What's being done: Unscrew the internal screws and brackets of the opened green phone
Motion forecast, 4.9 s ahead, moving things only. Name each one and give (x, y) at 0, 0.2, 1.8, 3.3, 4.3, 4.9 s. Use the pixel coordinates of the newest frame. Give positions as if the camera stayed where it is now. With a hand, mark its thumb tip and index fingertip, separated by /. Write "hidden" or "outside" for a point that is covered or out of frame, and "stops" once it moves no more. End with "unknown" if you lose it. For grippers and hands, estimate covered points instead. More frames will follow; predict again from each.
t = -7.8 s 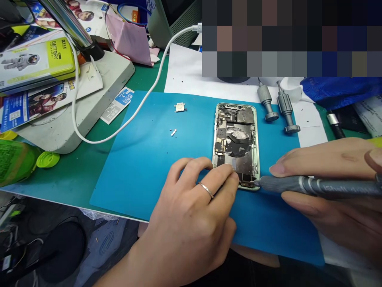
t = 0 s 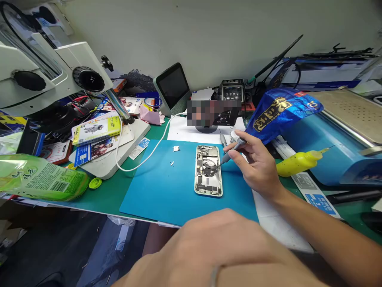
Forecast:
gray precision screwdriver: (233, 149) (234, 151) (242, 155) (238, 154) stops
small square metal bracket: (176, 148) (176, 148) (176, 148) (188, 162) (189, 172) (191, 173)
right hand: (230, 152)/(233, 131) (231, 152)/(235, 132) (236, 153)/(243, 133) (234, 150)/(237, 131) (233, 150)/(235, 130) (232, 151)/(234, 132)

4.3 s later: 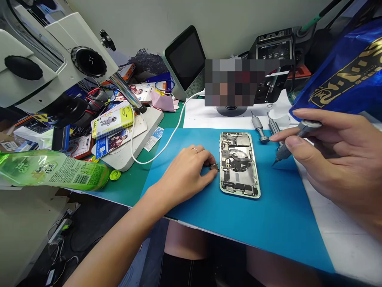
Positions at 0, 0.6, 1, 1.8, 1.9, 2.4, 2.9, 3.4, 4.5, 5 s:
gray precision screwdriver: (292, 142) (293, 141) (293, 143) (296, 142) (293, 145) (299, 158) (269, 177) (270, 176) (267, 188) (261, 189)
small square metal bracket: (213, 167) (215, 169) (222, 168) (227, 172) (228, 175) (231, 172) (253, 172) (249, 170) (239, 174) (236, 176)
left hand: (213, 169)/(213, 170) (212, 167)/(213, 169) (219, 166)/(227, 164) (220, 171)/(232, 165) (221, 170)/(235, 168) (224, 168)/(239, 167) (244, 168)/(245, 172) (241, 170)/(236, 171) (233, 174)/(235, 171) (233, 178)/(236, 170)
right hand: (284, 137)/(293, 104) (281, 139)/(289, 108) (283, 139)/(291, 107) (287, 138)/(296, 109) (286, 138)/(295, 110) (284, 161)/(274, 142) (252, 181)/(249, 169) (252, 177)/(246, 165) (246, 181)/(238, 169) (242, 184)/(232, 175)

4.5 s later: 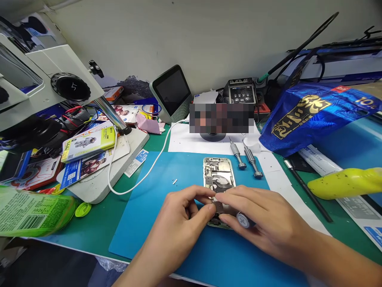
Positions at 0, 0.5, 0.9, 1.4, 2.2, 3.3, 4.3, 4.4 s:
gray precision screwdriver: (245, 220) (240, 220) (236, 220) (237, 217) (236, 216) (236, 212) stops
right hand: (227, 212)/(218, 199) (223, 214)/(213, 205) (222, 213)/(213, 206) (223, 212)/(216, 207) (223, 210)/(215, 205) (225, 208)/(219, 203) (225, 210)/(218, 206) (224, 208)/(218, 202)

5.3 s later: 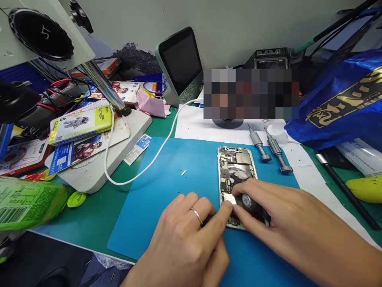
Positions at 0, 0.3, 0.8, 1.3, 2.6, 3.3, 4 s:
gray precision screwdriver: (249, 203) (249, 203) (257, 204) (258, 210) hidden (256, 216) (256, 216)
left hand: (215, 228)/(232, 203) (212, 225)/(228, 199) (210, 226)/(231, 198) (212, 227)/(229, 201) (210, 220)/(222, 196) (211, 222)/(223, 198) (214, 226)/(227, 202)
right hand: (238, 201)/(237, 201) (237, 198)/(235, 199) (248, 197)/(238, 199) (245, 200)/(235, 202) unknown

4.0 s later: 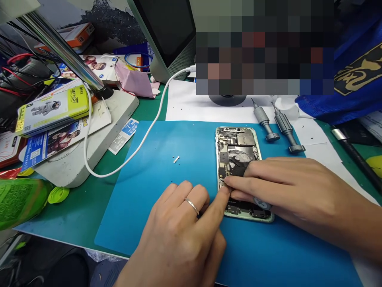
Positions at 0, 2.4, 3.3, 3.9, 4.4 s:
gray precision screwdriver: (262, 204) outside (360, 145) (326, 149) (320, 149)

